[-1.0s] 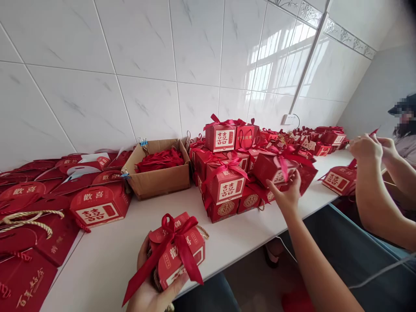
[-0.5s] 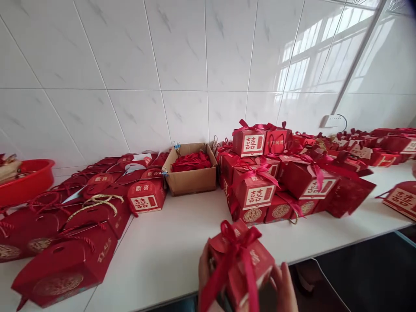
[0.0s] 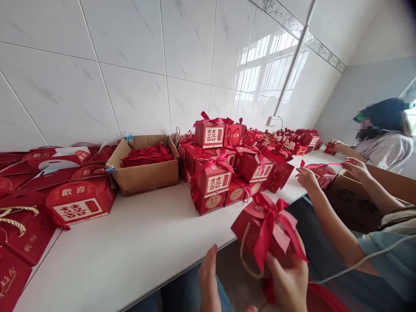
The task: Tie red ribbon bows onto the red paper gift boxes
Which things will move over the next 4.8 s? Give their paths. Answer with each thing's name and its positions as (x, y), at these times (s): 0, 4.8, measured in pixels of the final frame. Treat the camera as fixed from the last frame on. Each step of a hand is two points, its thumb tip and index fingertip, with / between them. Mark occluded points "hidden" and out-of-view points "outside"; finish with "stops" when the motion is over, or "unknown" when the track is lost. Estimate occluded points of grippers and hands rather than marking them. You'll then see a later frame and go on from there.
red gift box with red cord handle: (10, 279) (63, 238)
left hand: (227, 262)/(220, 245) (69, 235)/(50, 216)
right hand: (263, 247)/(286, 222) (145, 170)/(150, 173)

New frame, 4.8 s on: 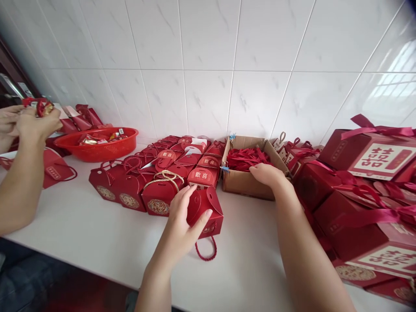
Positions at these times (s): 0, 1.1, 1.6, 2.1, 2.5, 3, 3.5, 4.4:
red gift box with red cord handle: (205, 213) (203, 216) (204, 217) (204, 218) (203, 219) (204, 220) (206, 222) (211, 223)
red satin ribbon: hidden hidden hidden (290, 200) (240, 205) (237, 209) (226, 212) (231, 210)
left hand: (204, 209)/(196, 186) (196, 209)/(197, 192) (197, 209)/(198, 194) (196, 210)/(204, 195) (194, 209)/(204, 197) (195, 210)/(205, 198) (200, 211)/(207, 203) (204, 208)/(209, 201)

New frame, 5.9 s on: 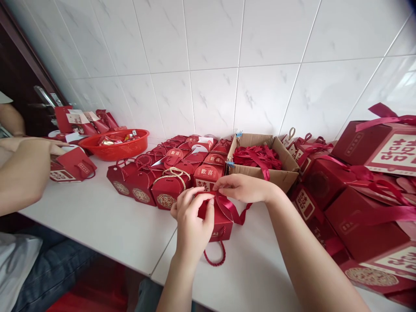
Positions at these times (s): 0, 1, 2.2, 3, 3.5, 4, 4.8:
red gift box with red cord handle: (218, 219) (215, 222) (213, 223) (213, 227) (215, 227) (215, 221) (213, 222)
red satin ribbon: (233, 211) (229, 206) (276, 223) (227, 230) (231, 232) (208, 208) (212, 201)
left hand: (209, 200)/(214, 199) (202, 197)/(203, 191) (198, 196)/(198, 201) (190, 197)/(192, 197) (192, 197)/(188, 212) (124, 196)/(132, 204) (115, 182)/(120, 193)
right hand: (222, 192)/(214, 196) (215, 195)/(216, 200) (287, 136)/(286, 154) (200, 202)/(211, 206) (206, 200)/(207, 208) (241, 222)/(245, 217) (262, 161)/(261, 162)

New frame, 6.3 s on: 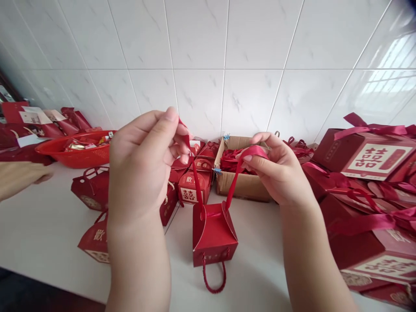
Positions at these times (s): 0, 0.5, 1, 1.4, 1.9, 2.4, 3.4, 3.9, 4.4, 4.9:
red gift box with red cord handle: (214, 236) (220, 233) (223, 234) (223, 234) (223, 235) (223, 241) stops
red satin ribbon: (214, 214) (221, 213) (224, 214) (223, 215) (224, 215) (224, 220) (224, 223) (239, 170) (241, 158) (245, 169)
left hand: (175, 114)/(185, 135) (211, 138)/(201, 130) (214, 134)/(206, 135) (222, 133)/(213, 137) (215, 127)/(205, 136) (214, 130)/(204, 136) (236, 136)/(228, 135) (246, 143)/(238, 133) (254, 156)/(241, 152) (239, 172)/(245, 175)
right hand: (246, 158)/(254, 147) (251, 149)/(270, 147) (257, 145)/(267, 147) (254, 145)/(256, 133) (263, 145)/(266, 128) (262, 145)/(264, 128) (256, 143)/(259, 136) (247, 152)/(244, 157) (251, 145)/(246, 155) (254, 162)/(253, 174)

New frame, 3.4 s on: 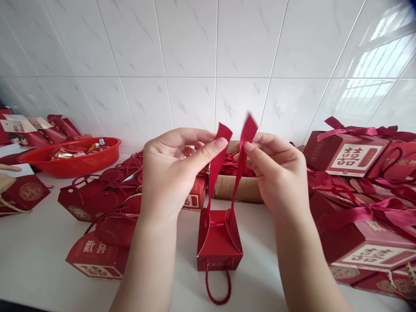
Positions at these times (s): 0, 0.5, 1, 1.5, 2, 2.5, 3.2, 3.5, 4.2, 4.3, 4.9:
red gift box with red cord handle: (219, 241) (219, 244) (219, 244) (219, 244) (219, 244) (219, 244) (221, 269) (218, 268) (219, 254) (218, 251) (219, 247)
red satin ribbon: (218, 222) (230, 171) (232, 160) (237, 170) (229, 170) (231, 169) (219, 204) (217, 225) stops
left hand: (227, 139)/(219, 139) (236, 146)/(228, 137) (243, 157)/(231, 155) (232, 174)/(238, 177) (230, 171)/(226, 176) (231, 172)/(229, 179) (154, 207)/(156, 191) (135, 216)/(108, 238) (200, 220)/(200, 220) (200, 221)/(200, 221) (202, 221)/(197, 234)
right hand: (246, 145)/(248, 139) (237, 154)/(235, 159) (241, 147)/(236, 157) (245, 163)/(244, 174) (236, 172)/(230, 176) (236, 165)/(229, 167) (277, 200)/(279, 210) (288, 220)/(279, 227) (236, 218)/(244, 239) (235, 222)/(247, 243) (238, 220)/(258, 237)

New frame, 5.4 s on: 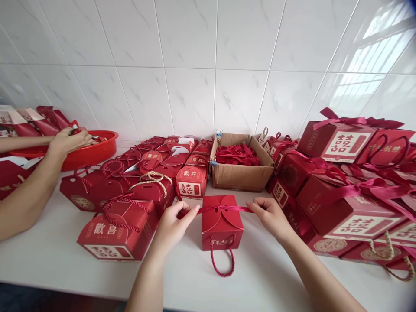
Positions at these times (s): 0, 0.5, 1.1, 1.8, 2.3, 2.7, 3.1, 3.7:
red gift box with red cord handle: (222, 224) (222, 224) (222, 223) (221, 222) (222, 223) (224, 223) (233, 228) (246, 235)
red satin ribbon: (221, 208) (221, 209) (221, 209) (220, 211) (222, 210) (223, 212) (233, 214) (248, 209)
left hand: (201, 205)/(188, 220) (214, 209)/(204, 211) (217, 210)/(208, 209) (199, 203)/(180, 218) (198, 205)/(187, 204) (214, 210)/(212, 212) (222, 218)/(222, 219) (230, 210)/(231, 209)
right hand: (247, 202)/(264, 213) (236, 210)/(249, 217) (237, 206)/(250, 221) (245, 201)/(264, 217) (242, 205)/(246, 206) (240, 206)/(244, 222) (253, 208)/(251, 216) (258, 209)/(249, 199)

